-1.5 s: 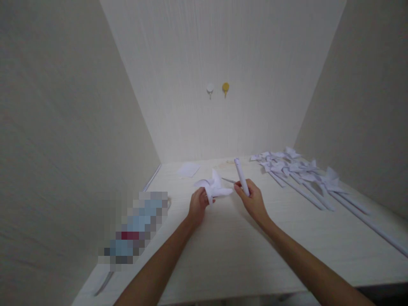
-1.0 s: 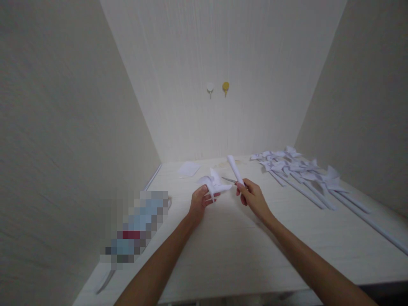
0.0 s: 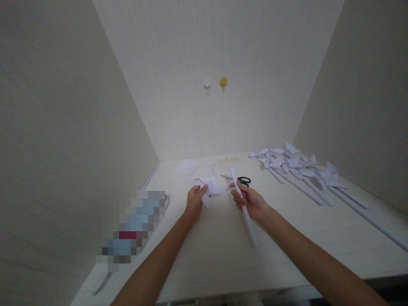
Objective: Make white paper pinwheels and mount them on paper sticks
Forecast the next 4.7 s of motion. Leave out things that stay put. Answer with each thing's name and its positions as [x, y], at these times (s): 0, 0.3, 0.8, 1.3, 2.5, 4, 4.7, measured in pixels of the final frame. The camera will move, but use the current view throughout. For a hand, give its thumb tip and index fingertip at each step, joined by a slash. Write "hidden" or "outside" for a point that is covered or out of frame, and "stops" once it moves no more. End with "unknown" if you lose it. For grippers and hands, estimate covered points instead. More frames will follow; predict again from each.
white paper pinwheel head: [209, 186] [206, 187] [210, 189] [211, 190] [215, 195] [216, 196] [217, 197]
rolled white paper stick: [244, 207] [245, 214] [242, 228] [239, 233] [220, 245] stops
left hand: [209, 186]/[207, 190] [205, 185]/[206, 186] [209, 188]/[211, 191] [211, 190]/[213, 193] [214, 193]/[214, 194] [218, 196]/[219, 197] [218, 196]/[219, 197]
right hand: [236, 182]/[232, 186] [232, 188]/[227, 185] [222, 195]/[218, 198] [222, 195]/[221, 200] stops

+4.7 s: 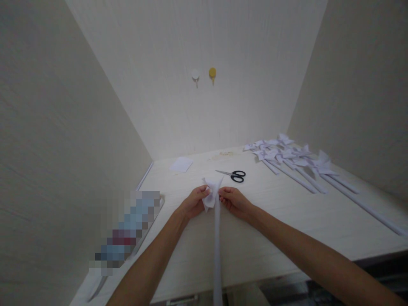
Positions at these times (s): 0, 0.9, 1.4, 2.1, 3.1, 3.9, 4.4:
white paper pinwheel head: [212, 193] [213, 193] [221, 179] [209, 169] [193, 162] [196, 163] [197, 162]
rolled white paper stick: [217, 243] [222, 243] [223, 227] [223, 206] [211, 193] stops
left hand: [213, 192]/[214, 193] [213, 192]/[216, 193] [214, 196]/[220, 196] [223, 198]/[223, 197] [210, 187]/[206, 186] [212, 186]/[209, 188] [213, 188]/[210, 190]
right hand: [217, 193]/[218, 194] [217, 193]/[218, 195] [223, 182]/[222, 183] [222, 182]/[220, 184] [213, 202]/[220, 200] stops

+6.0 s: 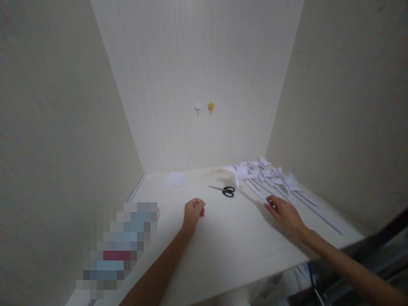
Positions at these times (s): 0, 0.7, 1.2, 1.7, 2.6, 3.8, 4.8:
white paper pinwheel head: [238, 173] [270, 181] [274, 184] stops
rolled white paper stick: [260, 196] [296, 206] [301, 212] stops
white paper square: [175, 179] [175, 179] [175, 179] [175, 179] [175, 179] [180, 179] [210, 202]
left hand: [204, 204]/[204, 209] [205, 203]/[205, 207] [205, 203]/[205, 207] [205, 204]/[205, 208] [205, 205]/[205, 209] [195, 188]/[184, 184] [215, 219]/[217, 217]
right hand: [267, 204]/[266, 204] [301, 212]/[301, 214] [305, 215]/[306, 218] unknown

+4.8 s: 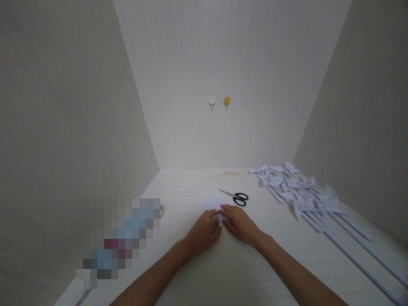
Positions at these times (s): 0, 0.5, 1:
left hand: [219, 228]/[223, 226] [212, 219]/[213, 207] [210, 217]/[212, 207]
right hand: [226, 222]/[219, 211] [227, 226]/[219, 220] [230, 220]/[222, 220]

